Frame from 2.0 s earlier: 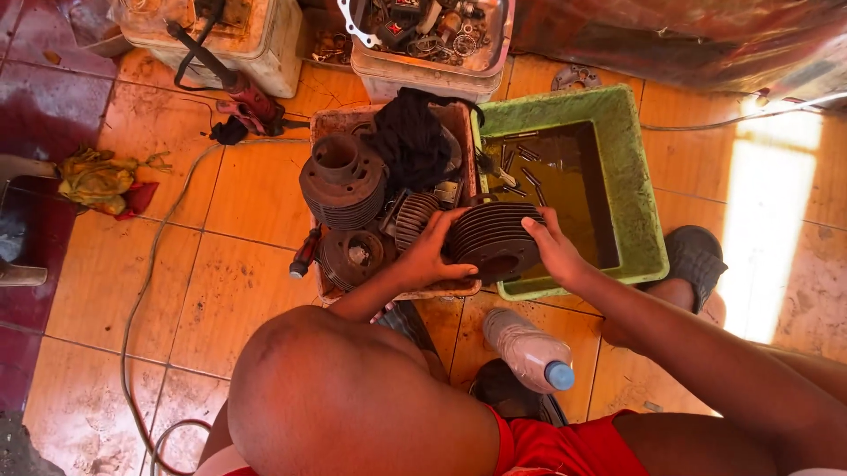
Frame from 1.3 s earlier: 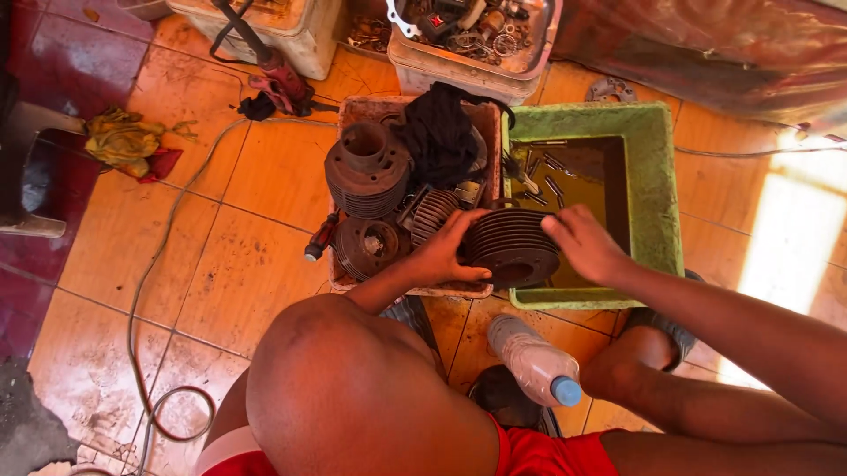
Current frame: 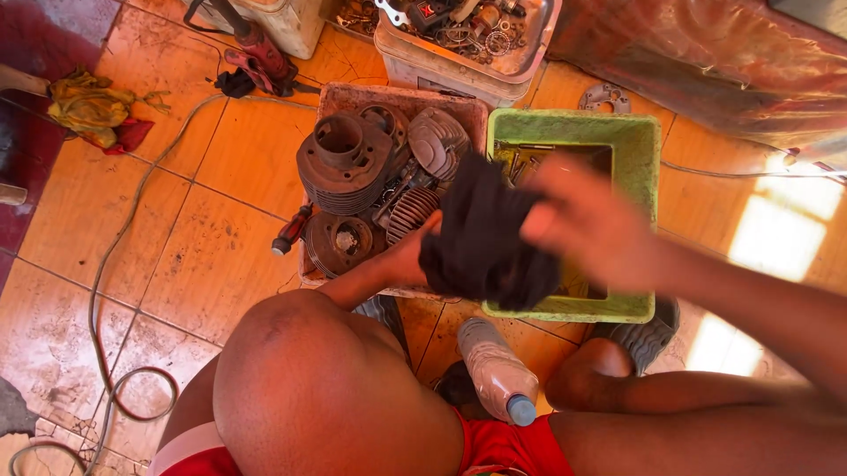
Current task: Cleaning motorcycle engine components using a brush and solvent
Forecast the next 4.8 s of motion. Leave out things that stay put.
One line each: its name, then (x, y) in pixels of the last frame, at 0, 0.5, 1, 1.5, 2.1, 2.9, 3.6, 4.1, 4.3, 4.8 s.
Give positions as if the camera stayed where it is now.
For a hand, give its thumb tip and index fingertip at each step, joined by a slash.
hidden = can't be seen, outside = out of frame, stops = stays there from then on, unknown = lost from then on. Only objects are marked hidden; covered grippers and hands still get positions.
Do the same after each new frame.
dark finned engine cylinder: hidden hidden (520, 228) (524, 231) (479, 232) (504, 262) (502, 258) (486, 252) (469, 228) (440, 203)
black cloth rag: (487, 235) (468, 242) (447, 251) (477, 252) (463, 256) (476, 221) (445, 238) (404, 250) (378, 204) (366, 208)
left hand: (455, 281)/(462, 232) (434, 268)/(460, 218) (392, 263)/(433, 233) (488, 311)/(468, 209) (410, 277)/(427, 239) (453, 241)/(441, 233) (416, 271)/(408, 264) (375, 270)/(364, 286) (378, 203)/(387, 222) (418, 217)/(426, 170)
right hand: (531, 219)/(525, 210) (474, 241)/(444, 242) (472, 248)/(452, 247) (504, 262)/(468, 242) (496, 276)/(488, 200) (508, 318)/(513, 261) (515, 333)/(490, 259) (513, 323)/(484, 235) (485, 292)/(469, 206) (445, 251)/(449, 181)

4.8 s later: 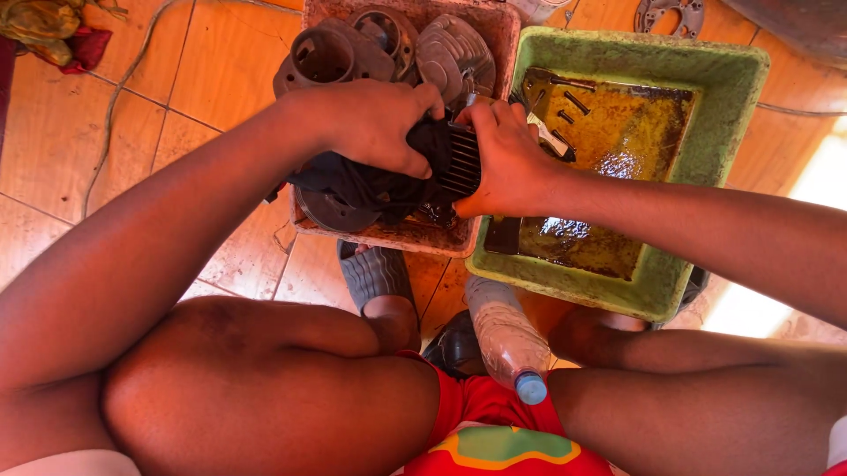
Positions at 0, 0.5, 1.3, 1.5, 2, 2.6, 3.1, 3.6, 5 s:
dark finned engine cylinder: (453, 156) (467, 157) (485, 161) (487, 168) (482, 177) (483, 167) (483, 166) (477, 162) (504, 210)
black cloth rag: (355, 182) (362, 207) stops
left hand: (425, 179)/(436, 113) (452, 200)/(459, 116) (452, 199)/(469, 121) (449, 215)/(495, 123) (437, 216)/(488, 136) (442, 209)/(489, 121) (442, 209)/(487, 121) (449, 200)/(486, 116) (448, 252)/(496, 245)
right hand: (456, 213)/(464, 126) (468, 208)/(474, 122) (481, 193)/(493, 124) (593, 110)/(640, 46) (726, 136)/(769, 89) (713, 131)/(751, 93) (659, 126)/(692, 62) (518, 134)/(503, 128) (539, 185)/(546, 201)

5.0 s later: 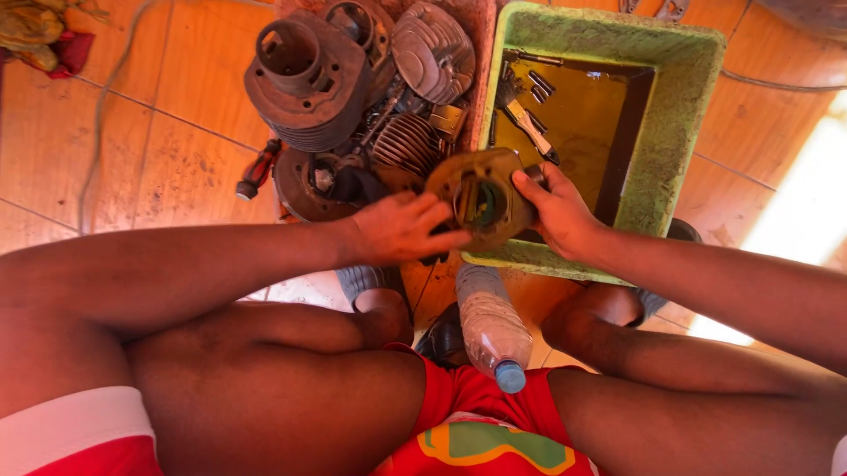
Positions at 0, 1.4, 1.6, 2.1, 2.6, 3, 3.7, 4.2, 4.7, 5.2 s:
dark finned engine cylinder: (482, 198) (474, 191) (496, 213) (476, 219) (477, 212) (476, 213) (474, 218) (461, 225) (467, 213) (466, 228)
black cloth rag: (360, 188) (454, 198) (476, 192) (487, 186) (454, 181) (446, 189) (462, 187) (484, 183) (529, 86) (523, 148)
left hand: (427, 243)/(472, 233) (427, 240)/(429, 177) (482, 244)/(496, 186) (503, 213)/(511, 174) (455, 159)/(457, 122) (411, 185)/(450, 147) (448, 169)/(472, 134) (490, 141)/(484, 122) (505, 97)/(534, 53) (516, 207)/(529, 137)
right hand: (516, 171)/(526, 188) (501, 181)/(507, 187) (499, 190)/(502, 182) (497, 202)/(515, 195) (493, 207)/(510, 190) (497, 204)/(511, 193) (496, 207)/(512, 194) (509, 205)/(516, 191) (514, 201)/(509, 190) (526, 169)/(520, 147)

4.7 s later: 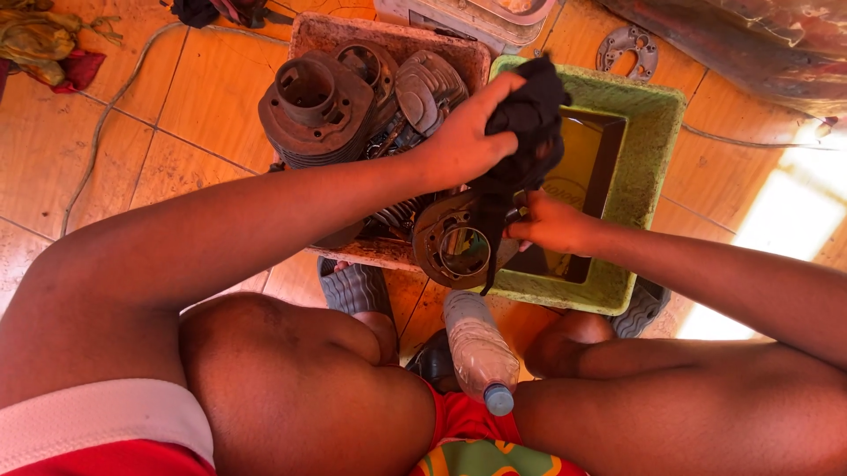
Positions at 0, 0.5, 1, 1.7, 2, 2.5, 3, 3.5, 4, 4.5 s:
dark finned engine cylinder: (463, 241) (466, 254) (468, 247) (470, 253) (470, 254) (462, 251) (463, 239) (471, 252) stops
black cloth rag: (527, 130) (518, 184) (567, 145) (479, 193) (473, 198) (503, 232) (496, 258) (520, 193) (490, 179) (495, 195)
left hand: (507, 138)/(534, 103) (513, 237)/(525, 174) (512, 258)/(515, 153) (475, 250)/(457, 216) (456, 234)/(447, 225) (445, 232)/(458, 184) (442, 231)/(457, 184) (444, 234)/(459, 185) (449, 235)/(480, 173) (443, 233)/(482, 166)
right hand: (507, 231)/(502, 221) (520, 202)/(513, 183) (563, 135)/(576, 112) (507, 237)/(500, 203) (505, 250)/(496, 228) (532, 288)/(521, 275) (505, 315)/(506, 307) (553, 179)/(560, 120) (498, 230)/(485, 209) (508, 234)/(485, 177)

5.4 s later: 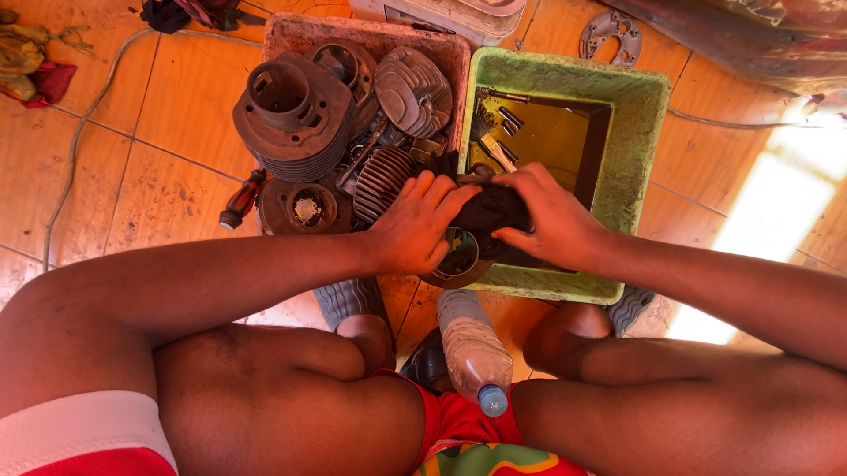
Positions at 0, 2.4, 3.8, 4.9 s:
dark finned engine cylinder: (459, 254) (441, 260) (452, 249) (450, 249)
black cloth rag: (492, 212) (479, 224) (487, 233) (479, 210)
left hand: (437, 233)/(480, 181) (442, 227)/(488, 197) (437, 231)/(439, 171) (434, 229)/(433, 191)

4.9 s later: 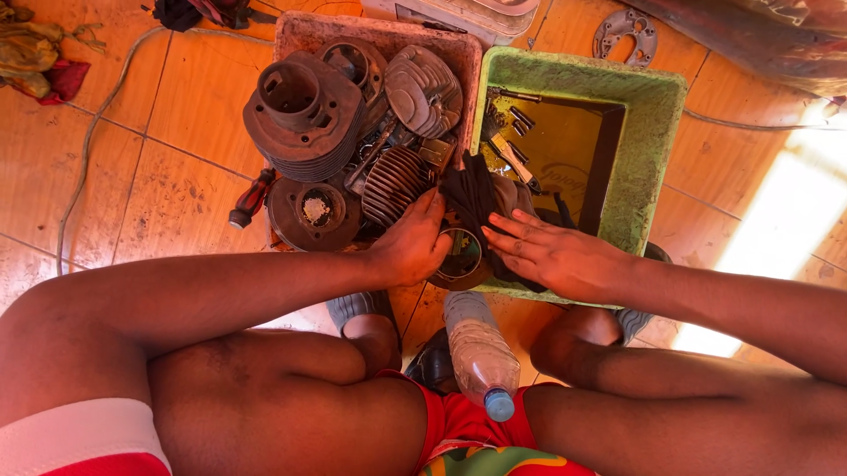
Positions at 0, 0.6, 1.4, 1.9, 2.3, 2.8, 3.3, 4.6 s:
black cloth rag: (492, 214) (515, 309) (491, 207) (643, 226) (648, 169) (538, 218) (530, 213) (542, 188)
right hand: (520, 264)/(495, 253) (551, 344)/(504, 325) (547, 264)/(496, 235) (676, 216)/(626, 188) (654, 207)/(623, 194) (529, 223)/(528, 200) (521, 213)/(523, 183) (534, 202)/(532, 160)

